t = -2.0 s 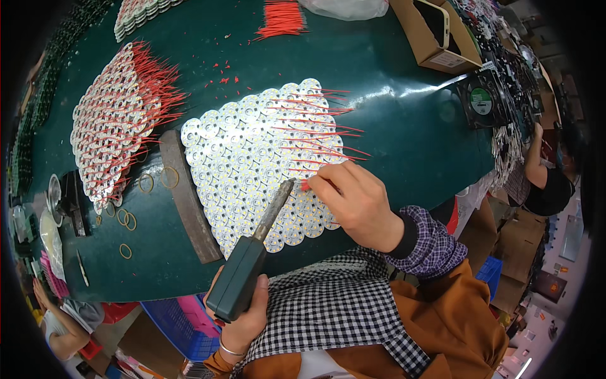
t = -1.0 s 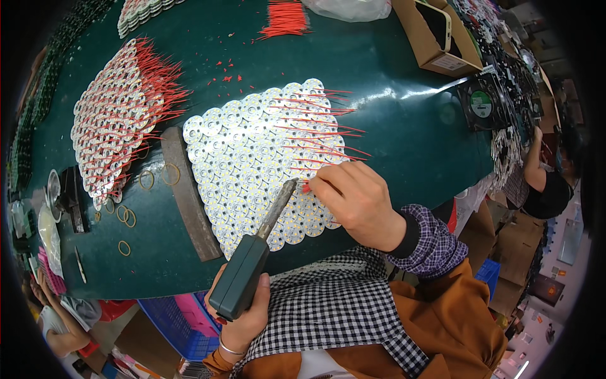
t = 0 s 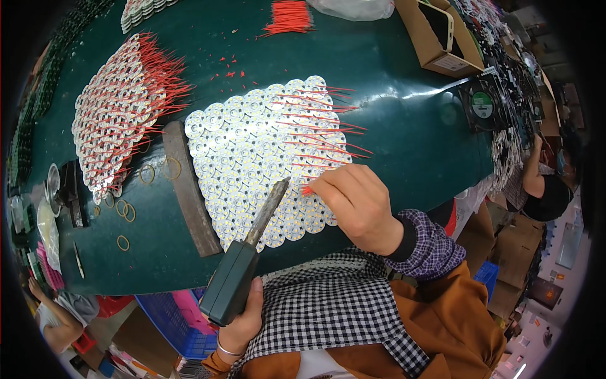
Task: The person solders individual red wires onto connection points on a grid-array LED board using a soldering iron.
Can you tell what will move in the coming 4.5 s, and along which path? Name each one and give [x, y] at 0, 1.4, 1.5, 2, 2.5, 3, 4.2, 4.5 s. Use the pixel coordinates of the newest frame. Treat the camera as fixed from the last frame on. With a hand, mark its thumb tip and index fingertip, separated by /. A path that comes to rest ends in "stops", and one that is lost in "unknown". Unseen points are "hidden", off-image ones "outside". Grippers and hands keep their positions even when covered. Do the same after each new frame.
dark green soldering iron: [241, 256] [247, 264] [249, 264] [256, 264] [257, 264] [247, 269] stops
small bunch of red wires: [308, 190] [316, 202] [316, 202] [315, 203] [314, 203] [316, 208] [314, 203] [310, 209]
left hand: [255, 284]/[240, 264] [258, 290]/[245, 271] [261, 289]/[248, 271] [265, 289]/[258, 277] [266, 288]/[258, 279] [259, 294]/[248, 277] stops
right hand: [322, 199]/[319, 185] [331, 215]/[326, 200] [332, 213]/[327, 200] [331, 212]/[326, 200] [329, 211]/[326, 200] [330, 216]/[328, 204] [330, 211]/[326, 199] [324, 219]/[320, 206]

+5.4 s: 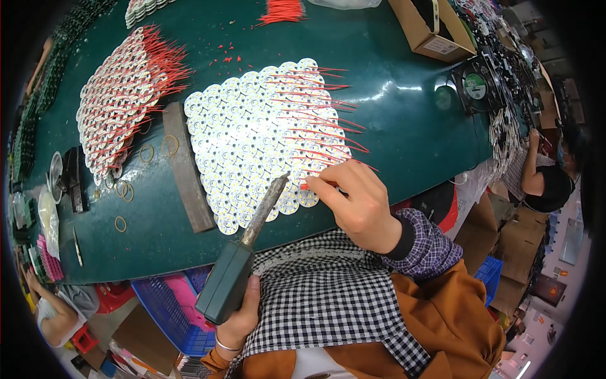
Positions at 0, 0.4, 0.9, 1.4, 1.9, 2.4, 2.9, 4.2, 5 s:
dark green soldering iron: [238, 254] [245, 256] [256, 254] [258, 254] [244, 261] [251, 261] [253, 261] [249, 263] [236, 265]
small bunch of red wires: [305, 186] [314, 194] [313, 197] [312, 196] [313, 199] [310, 200] stops
left hand: [254, 280]/[240, 263] [258, 282]/[246, 264] [264, 282]/[256, 270] [264, 281]/[258, 270] [258, 286]/[246, 269] [260, 286]/[252, 274] [262, 287]/[254, 278] [260, 288]/[251, 277] [247, 288]/[236, 274]
right hand: [323, 197]/[316, 181] [332, 208]/[326, 191] [331, 203]/[325, 195] [329, 203]/[326, 195] [330, 208]/[326, 196] [329, 211]/[323, 197] stops

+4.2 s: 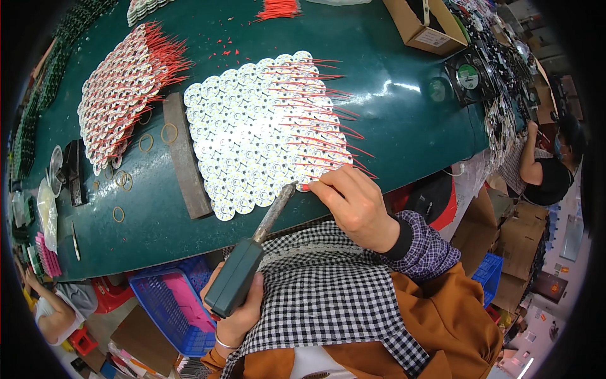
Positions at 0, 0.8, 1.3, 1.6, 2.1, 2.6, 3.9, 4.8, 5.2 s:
dark green soldering iron: [246, 253] [233, 255] [232, 255] [230, 254] [229, 255] [239, 253] [240, 260] stops
small bunch of red wires: [307, 188] [308, 190] [308, 190] [308, 192] [301, 199] [293, 189] [287, 195] stops
left hand: [257, 278]/[248, 267] [244, 279]/[233, 264] [247, 279]/[235, 264] [247, 278]/[233, 262] [244, 279]/[230, 263] [252, 276]/[239, 263] [248, 285]/[239, 274] stops
right hand: [324, 199]/[318, 185] [328, 200]/[321, 187] [326, 199]/[320, 188] [324, 197]/[319, 187] [320, 207]/[316, 194] [309, 197]/[303, 187] [306, 203]/[297, 190] stops

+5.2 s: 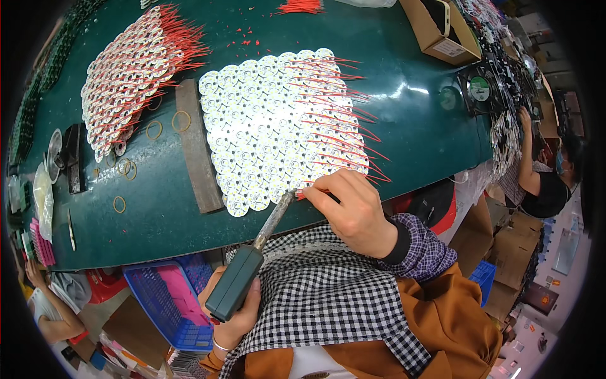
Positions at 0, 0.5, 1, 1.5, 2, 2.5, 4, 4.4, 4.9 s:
dark green soldering iron: [247, 259] [231, 259] [235, 246] [243, 245] [235, 250] [243, 241] [235, 231] [229, 234] [236, 232]
small bunch of red wires: [301, 195] [303, 192] [297, 176] [298, 177] [301, 176] [301, 169] [290, 155] stops
left hand: [253, 285]/[245, 274] [243, 282]/[232, 267] [246, 271]/[233, 253] [250, 272]/[242, 260] [243, 271]/[234, 255] [252, 267]/[243, 253] [244, 257]/[232, 238] [241, 260]/[231, 247] [246, 256]/[235, 238]
right hand: [319, 205]/[313, 191] [324, 202]/[316, 188] [313, 186]/[310, 174] [312, 185]/[311, 175] [316, 183]/[311, 172] [317, 178]/[312, 166] [309, 165]/[303, 155] stops

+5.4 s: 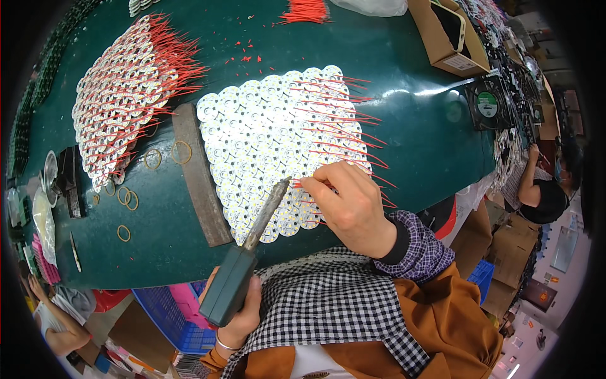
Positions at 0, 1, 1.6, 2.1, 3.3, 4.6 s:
dark green soldering iron: [240, 258] [247, 248] [228, 248] [236, 238] [235, 241] [232, 235]
small bunch of red wires: [297, 184] [301, 177] [296, 168] [290, 163] [290, 161] [295, 153]
left hand: [249, 282]/[240, 271] [257, 272]/[246, 258] [242, 275]/[229, 257] [249, 268]/[235, 248] [249, 268]/[239, 258] [248, 266]/[236, 247]
right hand: [316, 194]/[311, 184] [319, 187]/[313, 176] [320, 182]/[308, 167] [313, 174]/[301, 163] [311, 176]/[302, 163] [319, 164]/[309, 154]

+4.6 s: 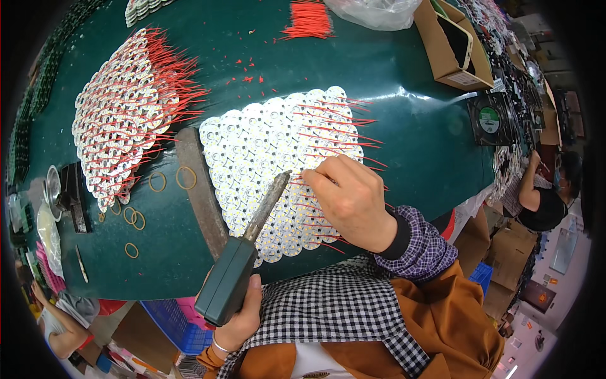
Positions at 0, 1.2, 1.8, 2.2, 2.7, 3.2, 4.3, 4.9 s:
dark green soldering iron: [238, 251] [237, 236] [212, 221] [213, 216] [214, 216] [206, 215] [213, 223] [240, 229]
small bunch of red wires: [298, 175] [288, 162] hidden hidden hidden hidden hidden hidden
small bunch of red wires: hidden hidden hidden hidden [301, 12] [299, 12] [294, 152] [299, 162]
left hand: [253, 280]/[241, 263] [253, 269]/[241, 257] [228, 260]/[203, 236] [231, 253]/[204, 232] [233, 251]/[211, 233] [229, 247]/[235, 257] [236, 261]/[208, 234] [252, 262]/[239, 248]
right hand: [321, 186]/[312, 177] [310, 177]/[303, 166] [340, 58]/[338, 56] [317, 17]/[309, 14] [317, 14]/[312, 14] [311, 18]/[307, 16] [318, 153]/[307, 145] [323, 174]/[313, 158]

